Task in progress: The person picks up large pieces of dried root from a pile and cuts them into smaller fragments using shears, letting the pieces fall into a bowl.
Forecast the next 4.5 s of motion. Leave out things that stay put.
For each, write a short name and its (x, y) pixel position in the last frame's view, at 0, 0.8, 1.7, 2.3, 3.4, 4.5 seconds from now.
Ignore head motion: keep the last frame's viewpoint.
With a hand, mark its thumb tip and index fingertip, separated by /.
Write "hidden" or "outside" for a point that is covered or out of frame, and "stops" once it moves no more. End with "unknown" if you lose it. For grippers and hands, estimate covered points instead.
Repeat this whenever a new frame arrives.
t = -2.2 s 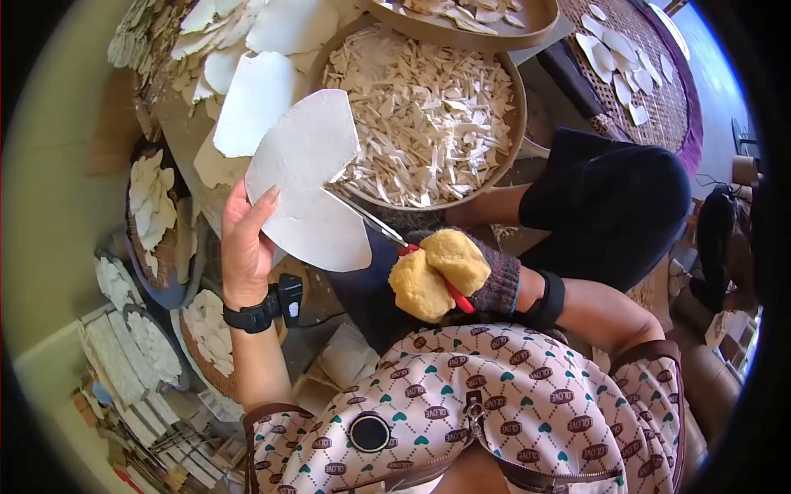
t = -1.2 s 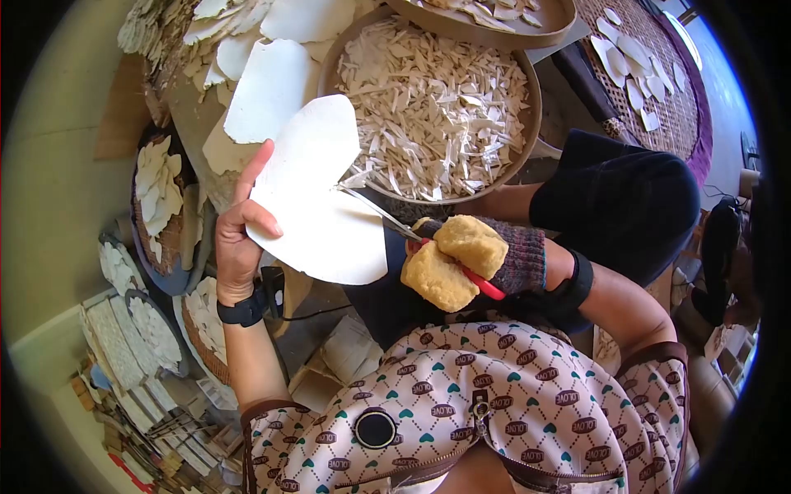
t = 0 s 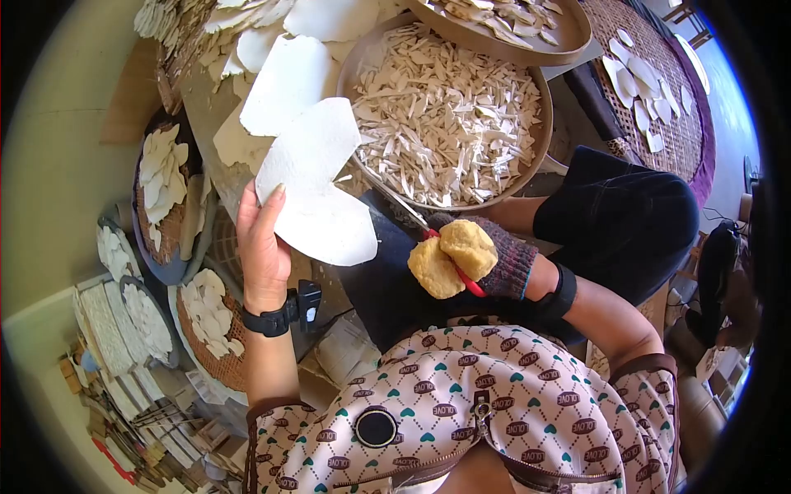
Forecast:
red-handled shears with yellow padding: (434, 236) (449, 224) (433, 234) (428, 238) (466, 221) (459, 219)
irregular white dried root slice: (240, 143) (240, 143) (240, 143) (225, 140) (370, 221) (354, 196)
left hand: (278, 191)/(276, 169) (295, 206)/(278, 174) (227, 180)/(232, 172) (249, 148)/(243, 137) (341, 275)/(306, 239) (320, 226)/(280, 184)
right hand: (441, 276)/(431, 251) (457, 232)/(438, 240) (439, 253)/(425, 243) (434, 271)/(421, 256) (454, 255)/(440, 229) (452, 245)/(445, 235)

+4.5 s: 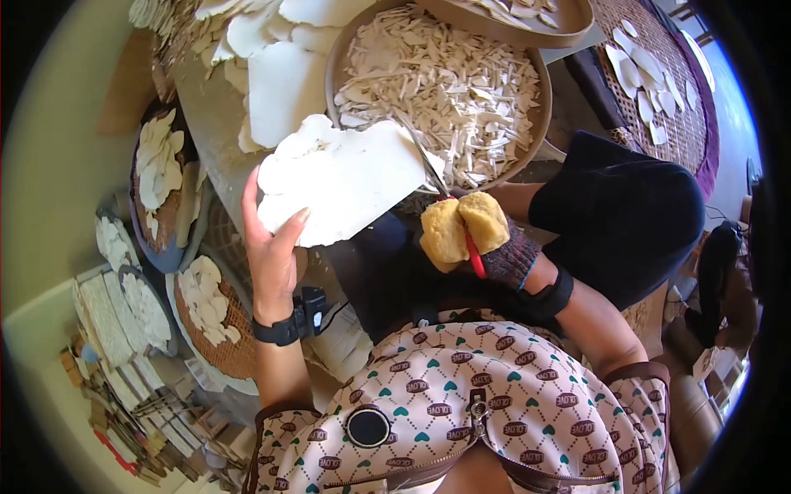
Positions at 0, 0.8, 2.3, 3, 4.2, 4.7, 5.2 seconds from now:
red-handled shears with yellow padding: (451, 204) (406, 216) (389, 232) (378, 211) (392, 218) (403, 266) (456, 212)
irregular white dried root slice: (342, 179) (351, 127) (328, 163) (333, 157) (353, 129) (353, 129) (342, 134)
left hand: (304, 211)/(264, 168) (320, 183)/(305, 154) (288, 194)/(293, 196) (294, 184)/(293, 186) (288, 379)/(288, 368) (305, 199)/(314, 193) (291, 160)/(297, 142)
right hand: (443, 231)/(437, 220) (419, 226)/(394, 224) (397, 235)/(378, 238) (379, 234)/(368, 222) (409, 268)/(389, 235) (408, 295)/(392, 264) (468, 222)/(447, 215)

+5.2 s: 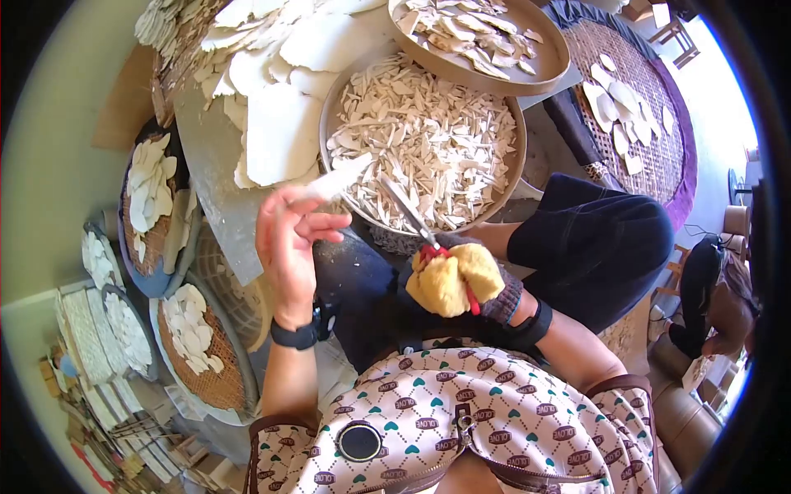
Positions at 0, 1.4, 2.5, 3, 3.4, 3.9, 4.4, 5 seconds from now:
red-handled shears with yellow padding: (436, 252) (434, 246) (420, 252) (425, 248) (427, 248) (432, 247) (427, 261) (419, 265)
irregular white dried root slice: (336, 180) (353, 202) (333, 197) (355, 207) (368, 220) (367, 238) (252, 220) hidden
left hand: (292, 203)/(296, 186) (346, 205)/(327, 183) (331, 202)/(306, 178) (348, 204)/(331, 173) (359, 216)/(348, 181) (364, 227)/(365, 196) (233, 221)/(226, 199) (300, 166)/(256, 137)
right hand: (447, 260)/(428, 255) (426, 279)/(416, 261) (412, 281)/(402, 270) (416, 280)/(408, 270) (418, 281)/(411, 267) (438, 265)/(418, 254) (426, 289)/(421, 279) (421, 300)/(416, 279)

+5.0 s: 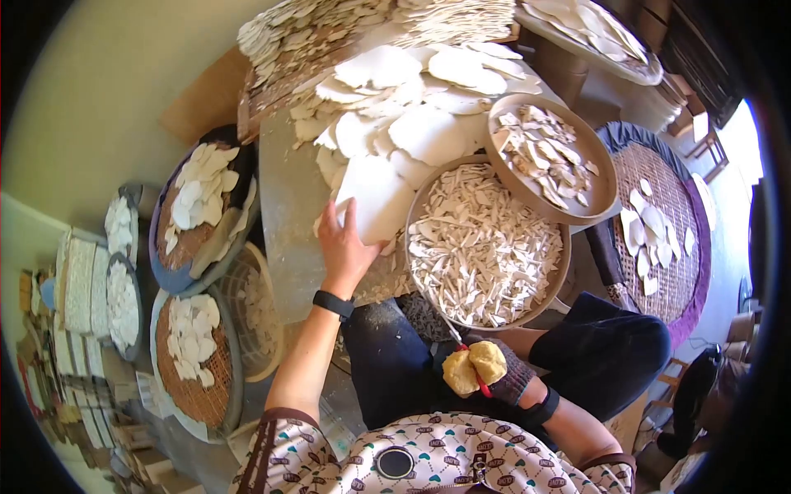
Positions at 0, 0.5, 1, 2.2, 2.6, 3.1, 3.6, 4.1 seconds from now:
red-handled shears with yellow padding: (465, 350) (464, 351) (473, 345) (472, 350) (481, 338) (481, 337) (482, 339) (495, 340)
broad white dried root slice: (376, 198) (370, 203) (364, 210) (387, 243) (412, 296) (418, 301) (425, 304) (443, 315)
left hand: (381, 238)/(352, 200) (370, 253)/(345, 214) (350, 249)/(321, 223) (359, 272)/(365, 267) (404, 335)/(373, 299) (413, 339)/(377, 301) (422, 336)/(390, 292) (430, 342)/(409, 286)
right hand: (460, 378)/(459, 361) (460, 371)/(456, 359) (495, 330)/(468, 344) (469, 371)/(466, 349) (485, 357)/(473, 342) (469, 361)/(466, 344) (467, 365)/(466, 347) (482, 366)/(481, 345)

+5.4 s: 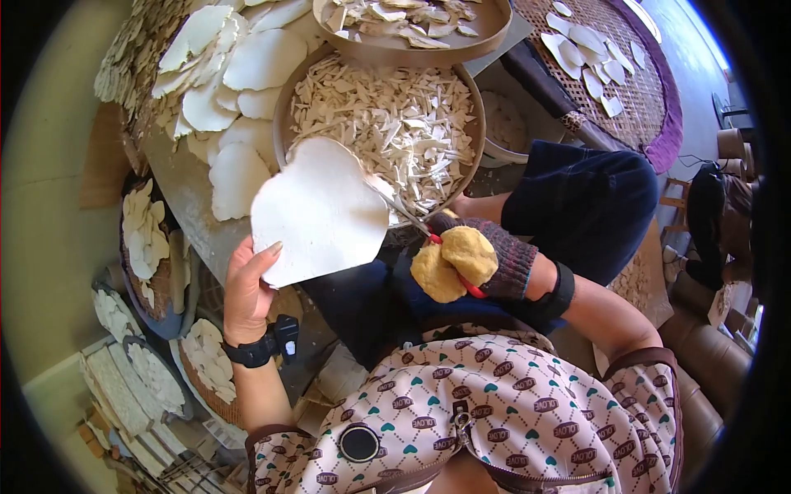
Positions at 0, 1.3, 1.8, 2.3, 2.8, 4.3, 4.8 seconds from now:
red-handled shears with yellow padding: (438, 241) (435, 232) (434, 231) (434, 226) (427, 236) (418, 244) (428, 231)
broad white dried root slice: (319, 214) (309, 212) (351, 232) (335, 212) (320, 201) (304, 226) (345, 225)
left hand: (276, 252)/(278, 222) (270, 252)/(257, 231) (312, 258)/(297, 231) (326, 247)/(295, 220) (304, 226)/(267, 196) (269, 237)/(263, 224) (323, 263)/(303, 234)
right hand: (443, 276)/(433, 250) (436, 269)/(428, 252) (432, 269)/(419, 246) (426, 263)/(419, 244) (428, 274)/(422, 256) (438, 254)/(415, 253) (426, 266)/(415, 246)

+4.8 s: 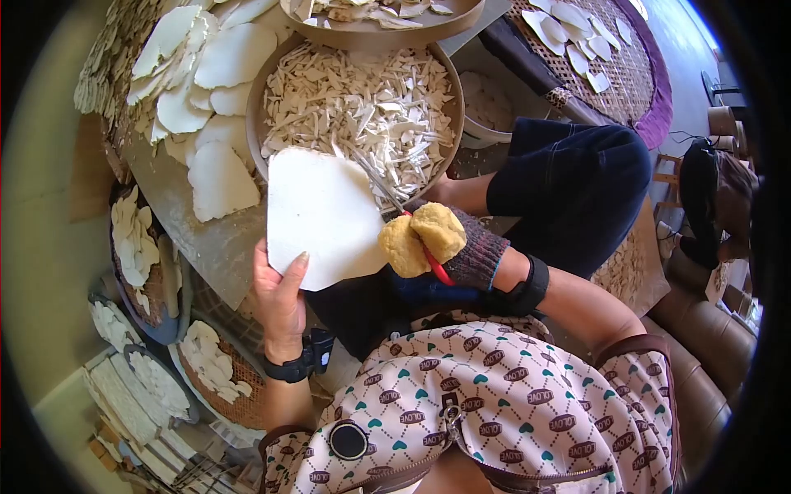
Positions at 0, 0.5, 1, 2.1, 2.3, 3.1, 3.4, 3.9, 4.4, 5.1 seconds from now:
red-handled shears with yellow padding: (409, 217) (413, 219) (408, 223) (347, 242) (347, 242) (385, 231) (389, 242) (385, 230) (389, 225) (397, 232)
broad white dried root slice: (323, 217) (330, 215) (318, 218) (276, 272) (278, 274) (279, 234) (255, 220) (302, 225) (307, 222) (239, 259)
left hand: (302, 258)/(281, 229) (308, 251)/(282, 219) (299, 248)/(268, 213) (259, 299)/(234, 261) (259, 297)/(239, 261) (248, 260)/(225, 244) (238, 246)/(213, 233) (278, 243)/(255, 220) (281, 239)/(257, 216) (204, 262)/(182, 226)
right hand: (409, 254)/(396, 234) (409, 255)/(399, 239) (409, 260)/(407, 241) (355, 284)/(349, 266) (357, 281)/(351, 265) (394, 277)/(384, 255) (395, 284)/(386, 258) (390, 272)/(381, 255) (388, 263)/(381, 249) (402, 269)/(399, 256)

